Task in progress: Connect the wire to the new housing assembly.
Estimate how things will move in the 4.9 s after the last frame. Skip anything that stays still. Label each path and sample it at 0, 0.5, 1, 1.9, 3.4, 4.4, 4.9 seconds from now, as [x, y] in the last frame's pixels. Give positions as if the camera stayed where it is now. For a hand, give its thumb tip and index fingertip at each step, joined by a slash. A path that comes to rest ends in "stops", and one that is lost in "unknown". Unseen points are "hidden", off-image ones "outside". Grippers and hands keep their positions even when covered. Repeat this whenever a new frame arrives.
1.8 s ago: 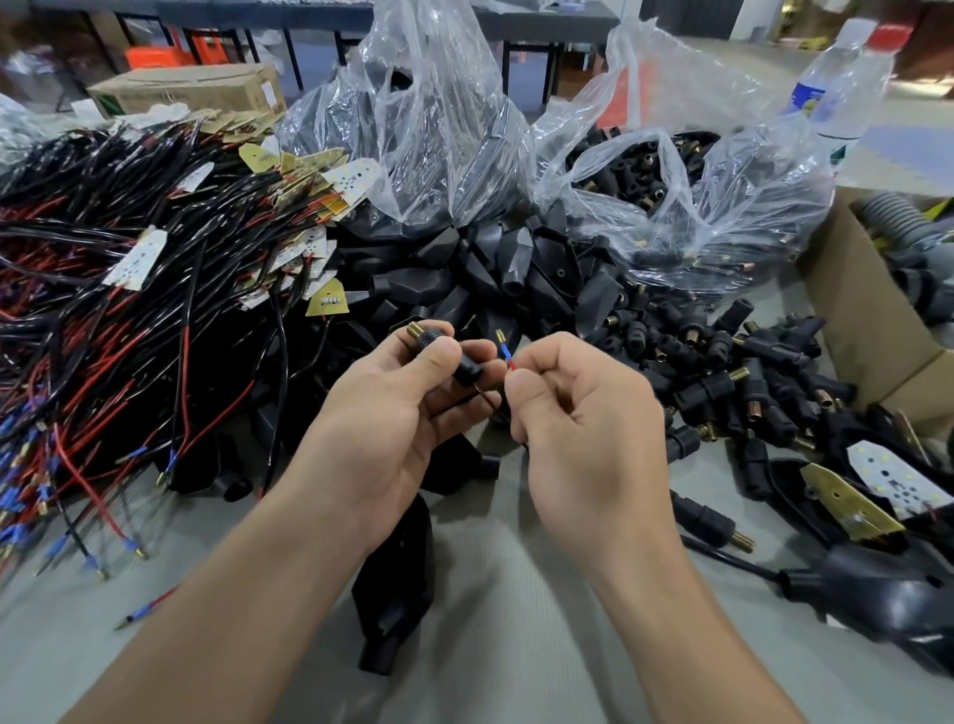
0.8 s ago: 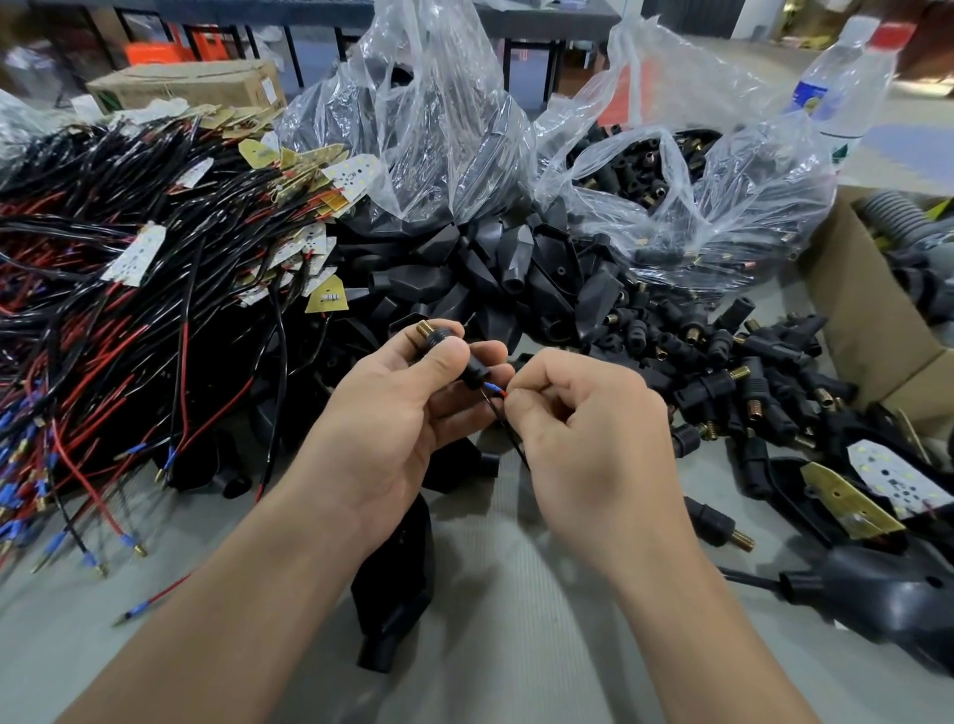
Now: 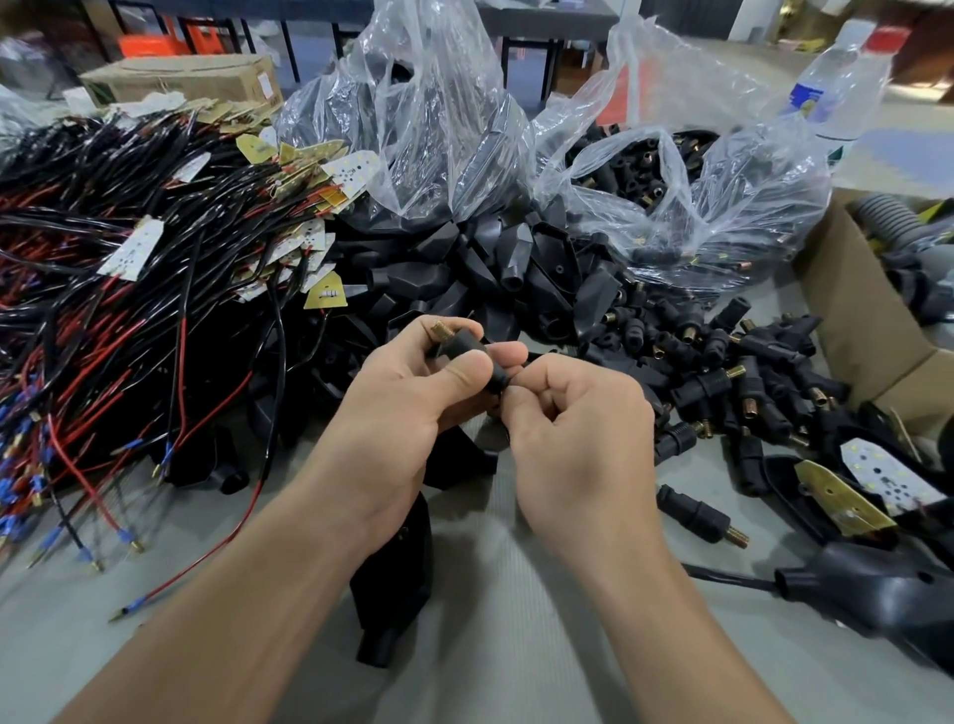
red and black wire with LED board: [638, 545] [630, 538] [633, 549] [639, 549] [633, 544] [584, 510] [591, 500]
left hand: [485, 359]/[482, 338] [464, 343]/[474, 348] [473, 360]/[476, 355] [475, 347]/[477, 361] [472, 342]/[481, 329] [468, 345]/[479, 333] [464, 344]/[473, 330]

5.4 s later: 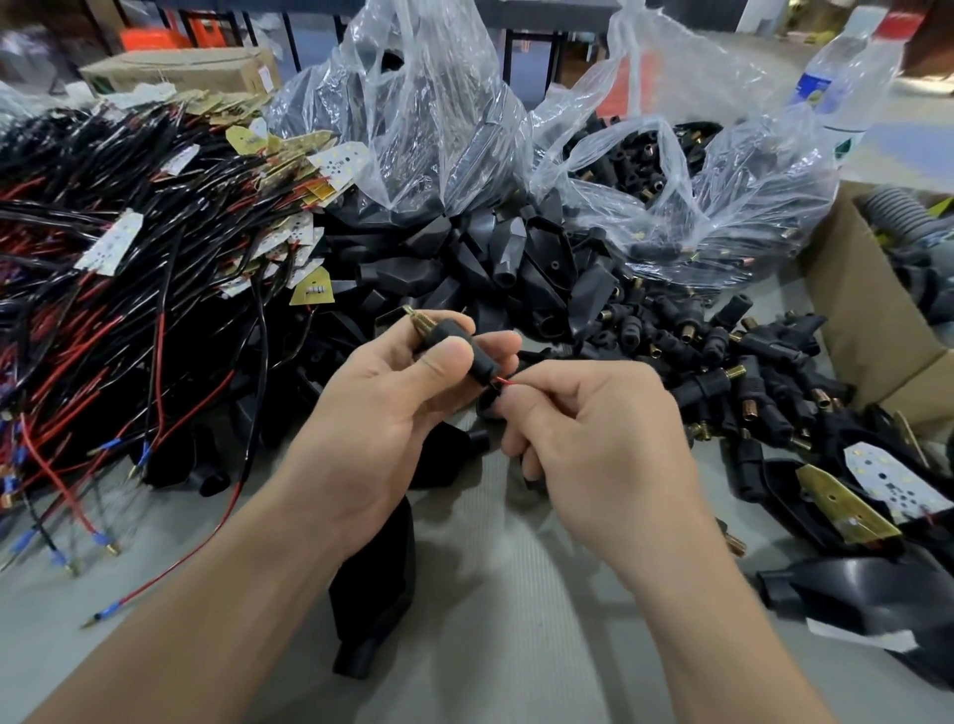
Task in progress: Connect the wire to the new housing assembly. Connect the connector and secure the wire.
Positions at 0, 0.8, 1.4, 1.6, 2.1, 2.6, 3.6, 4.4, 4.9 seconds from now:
black stem connector with brass tip: [462, 351] [476, 369] [454, 372] [449, 413] [462, 383] [461, 400] [476, 389] [488, 410] [483, 402]
red and black wire with LED board: [574, 493] [547, 463] [520, 459] [498, 492] [501, 417] [498, 414] [534, 391] [541, 407] [544, 401]
black plastic lamp housing: [862, 594] [831, 606] [764, 545] [746, 550] [729, 547] [743, 542] hidden hidden [621, 409]
left hand: [458, 348]/[472, 332] [454, 348]/[503, 328] [361, 283]/[396, 309] [378, 281]/[411, 305] [319, 270]/[354, 280] [272, 279]/[298, 256] [481, 402]/[480, 373] [505, 430]/[506, 402] [487, 420]/[490, 396]
right hand: [510, 391]/[502, 415] [476, 397]/[472, 395] [479, 409]/[474, 379] [471, 399]/[458, 405] [463, 405]/[467, 436] [477, 422]/[481, 430] [553, 395]/[544, 409] [546, 406]/[531, 384] [568, 411]/[559, 414]

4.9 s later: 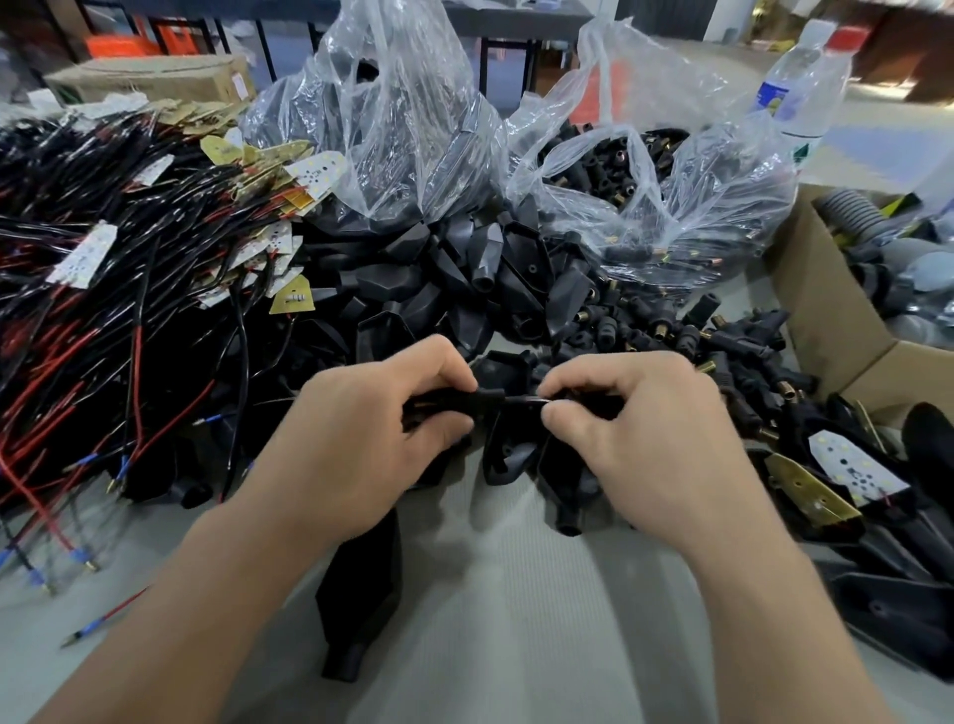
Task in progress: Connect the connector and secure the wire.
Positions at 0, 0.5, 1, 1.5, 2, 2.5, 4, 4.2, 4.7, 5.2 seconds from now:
black stem connector with brass tip: [465, 403] [473, 406] [506, 397] [504, 393] [476, 391] [480, 384] [489, 405] [484, 398] [491, 406] [485, 408]
red and black wire with LED board: [525, 400] [422, 413] [426, 396] [427, 379] [323, 393] [316, 427] [321, 451] [310, 446] [287, 450] [289, 457]
black plastic lamp housing: [599, 406] [608, 390] [603, 404] [597, 418] [576, 398] [587, 379] [594, 397] [597, 395] [599, 397] [592, 402]
left hand: [470, 421]/[472, 396] [478, 426]/[481, 395] [488, 406]/[481, 332] [423, 372]/[419, 365] [483, 420]/[486, 358] [462, 387]/[468, 382] [489, 430]/[493, 393] [492, 407]/[468, 375] [491, 422]/[487, 407] [457, 428]/[479, 405]
right hand: [548, 409]/[539, 412] [586, 417]/[553, 350] [533, 409]/[506, 373] [541, 415]/[521, 367] [553, 403]/[543, 382] [560, 383]/[534, 335] [554, 400]/[523, 365] [558, 403]/[531, 365] [559, 409]/[529, 373] [549, 411]/[514, 373]

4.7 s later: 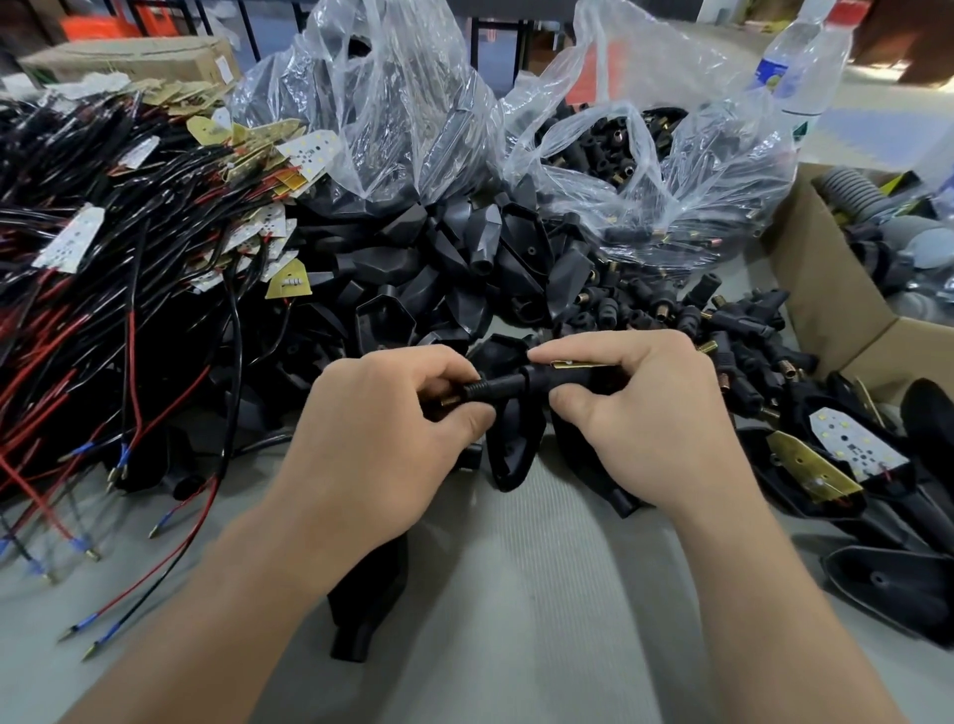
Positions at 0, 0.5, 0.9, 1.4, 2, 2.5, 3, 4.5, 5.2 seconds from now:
black stem connector with brass tip: [495, 388] [489, 390] [487, 390] [499, 390] [502, 387] [507, 367] [507, 382] hidden [464, 393]
red and black wire with LED board: [289, 436] [291, 443] [276, 483] [295, 481] [294, 465] [284, 451] [296, 440] [286, 468] [290, 446]
black plastic lamp housing: [602, 378] [596, 382] [591, 379] [597, 386] [588, 387] [600, 341] [596, 353] [497, 396] [546, 376]
left hand: [495, 405]/[491, 390] [461, 412]/[483, 387] [497, 418]/[507, 374] [507, 407]/[502, 332] [486, 398]/[516, 382] [488, 378]/[517, 353] [496, 420]/[510, 368] [520, 378]/[497, 300] [514, 418]/[504, 321]
right hand: [562, 391]/[532, 355] [552, 393]/[518, 355] [560, 387]/[522, 351] [552, 391]/[523, 350] [546, 390]/[517, 351] [591, 342]/[602, 272] [581, 344]/[582, 301] [511, 372]/[480, 327] [546, 354]/[527, 340]

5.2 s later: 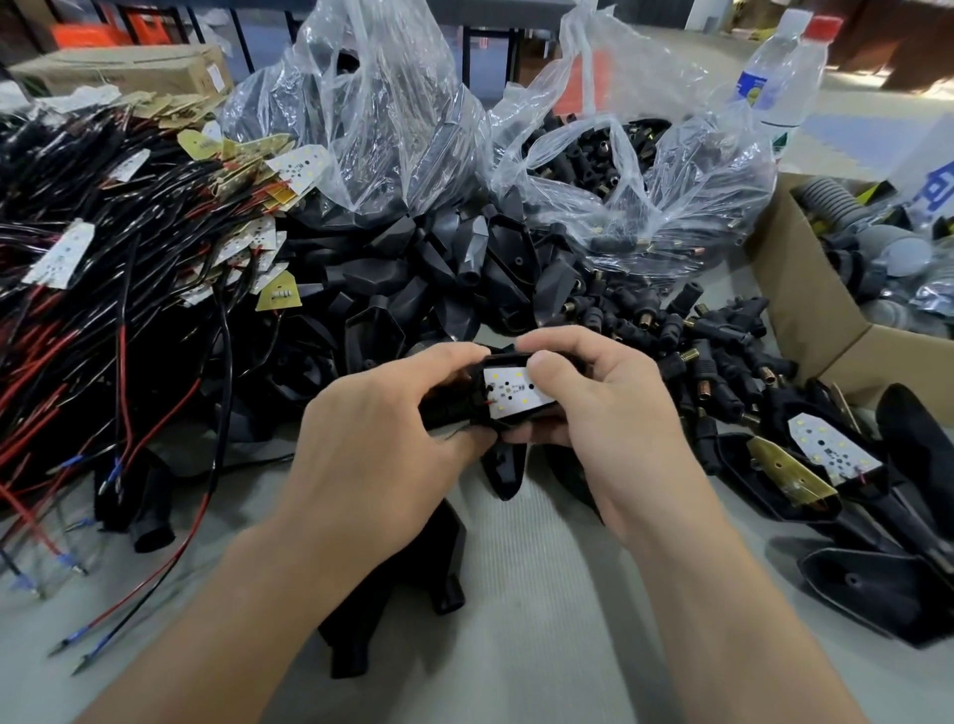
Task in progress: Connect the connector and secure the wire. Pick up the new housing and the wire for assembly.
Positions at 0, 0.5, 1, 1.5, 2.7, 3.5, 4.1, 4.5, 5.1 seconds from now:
black stem connector with brass tip: [450, 403] [479, 338] [733, 191] [758, 283] [830, 459] stops
red and black wire with LED board: [276, 460] [333, 403] [654, 258] outside outside stops
black plastic lamp housing: [531, 385] [544, 318] [822, 166] [722, 214] [776, 397] stops
black plastic lamp housing: hidden hidden hidden hidden hidden [335, 333] [171, 314] [206, 296] [386, 327]
red and black wire with LED board: [277, 294] [277, 294] [277, 294] [277, 294] [277, 294] [277, 294] [273, 292] [338, 227] [516, 224]
left hand: [499, 428]/[487, 334] [461, 365]/[472, 305] [473, 362]/[469, 285] [794, 625]/[803, 645] [593, 446]/[609, 426] [308, 289]/[368, 306] [136, 290]/[207, 300] [197, 287]/[245, 296] [391, 304]/[394, 303]
right hand: [530, 364]/[511, 351] [550, 321]/[512, 332] [693, 191]/[681, 198] [747, 299]/[748, 301] [671, 446]/[639, 405] [399, 336]/[374, 343] [279, 305]/[317, 295] [442, 107]/[438, 132] [635, 151]/[623, 166]

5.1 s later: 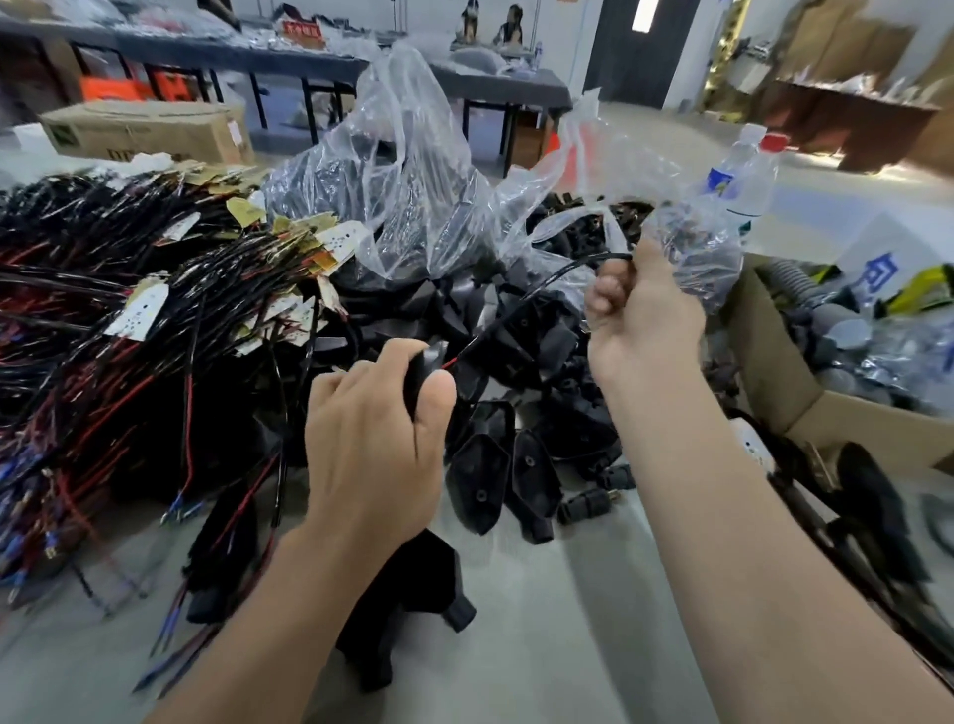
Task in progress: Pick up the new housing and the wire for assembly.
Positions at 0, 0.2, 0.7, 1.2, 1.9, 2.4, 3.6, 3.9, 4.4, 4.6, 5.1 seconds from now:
black plastic lamp housing: [423, 381] [447, 381] [469, 436] [442, 428] [452, 419] [444, 440] [446, 422] [444, 420] [420, 402] [444, 410] [449, 385]
red and black wire with LED board: [529, 296] [544, 289] [634, 334] [602, 353] [585, 369] [563, 386] [548, 387] [552, 385] [544, 375] [525, 384] [476, 406]
left hand: [432, 362]/[428, 359] [454, 364]/[466, 366] [472, 383]/[503, 433] [439, 377]/[483, 415] [459, 410]/[478, 375] [473, 385]/[459, 393] [437, 380]/[463, 425] [438, 380]/[456, 418] [439, 388]/[410, 335] [463, 409]/[444, 343] [461, 386]/[436, 318]
right hand: [628, 243]/[619, 255] [494, 332]/[479, 331] [594, 343]/[582, 359] [514, 395]/[549, 381] [477, 415]/[492, 407] [457, 446]/[468, 444] [596, 388]/[588, 384] [598, 387]/[586, 381] [575, 365]/[593, 349] [558, 371]/[575, 362] [477, 413]/[488, 396]

